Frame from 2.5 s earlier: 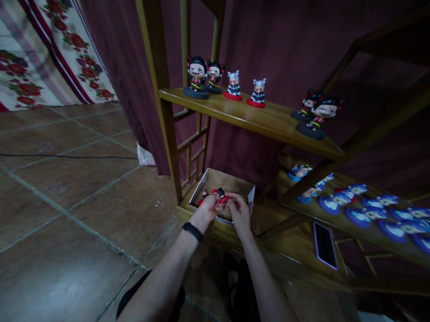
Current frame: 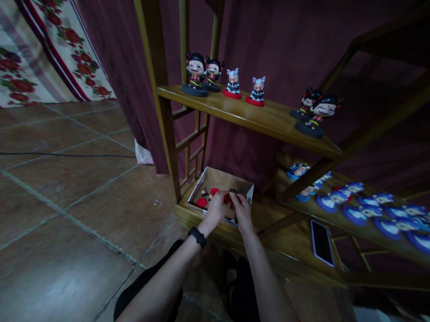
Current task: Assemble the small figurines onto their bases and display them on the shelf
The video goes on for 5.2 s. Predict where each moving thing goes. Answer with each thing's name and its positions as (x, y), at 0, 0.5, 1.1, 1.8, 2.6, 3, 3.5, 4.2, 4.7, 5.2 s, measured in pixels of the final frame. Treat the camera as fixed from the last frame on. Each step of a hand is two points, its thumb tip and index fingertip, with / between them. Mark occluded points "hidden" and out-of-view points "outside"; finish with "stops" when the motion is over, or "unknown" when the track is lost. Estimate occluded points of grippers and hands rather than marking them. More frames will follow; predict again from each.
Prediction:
small black-haired figurine on a red base: (230, 196) (230, 197) (229, 197) (229, 198) (231, 198) (229, 195) (234, 196) (236, 199) stops

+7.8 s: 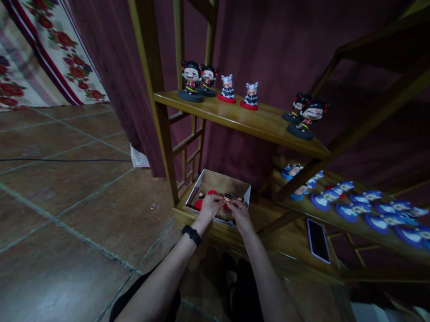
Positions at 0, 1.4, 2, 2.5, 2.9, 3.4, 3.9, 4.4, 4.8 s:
right hand: (228, 202)/(228, 203) (229, 203)/(230, 203) (229, 204)/(231, 203) (231, 201)/(232, 202) (232, 200)/(231, 199) (233, 199)/(232, 199) (236, 201)/(235, 200) (238, 199)/(235, 201) (234, 204)/(231, 204)

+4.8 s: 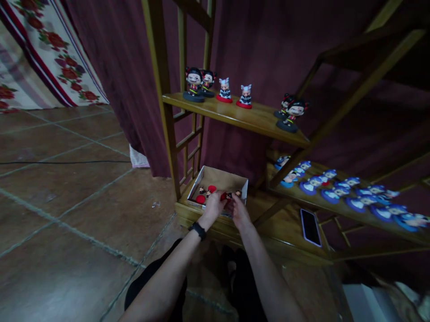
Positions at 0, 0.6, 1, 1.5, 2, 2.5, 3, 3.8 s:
small black-haired figurine on a red base: (226, 197) (227, 228) (224, 247) (224, 242) (231, 241) (234, 239) (224, 236) (223, 236)
left hand: (226, 201)/(229, 195) (230, 228)/(228, 227) (227, 257)/(228, 241) (223, 253)/(223, 237) (224, 259)/(230, 243) (226, 256)/(232, 241) (226, 245)/(226, 235) (225, 247)/(221, 235)
right hand: (233, 195)/(230, 196) (233, 235)/(232, 227) (231, 253)/(231, 240) (226, 247)/(227, 234) (231, 246)/(231, 232) (234, 246)/(234, 232) (230, 245)/(231, 235) (227, 245)/(228, 232)

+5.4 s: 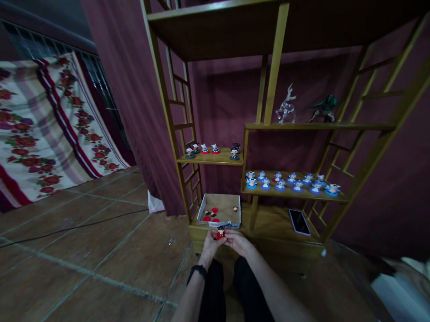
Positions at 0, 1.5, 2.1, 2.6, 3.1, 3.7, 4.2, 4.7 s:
right hand: (225, 236)/(223, 232) (228, 234)/(225, 230) (226, 233)/(227, 233) (227, 232)/(228, 233) (230, 226)/(226, 232) (228, 233)/(227, 228) stops

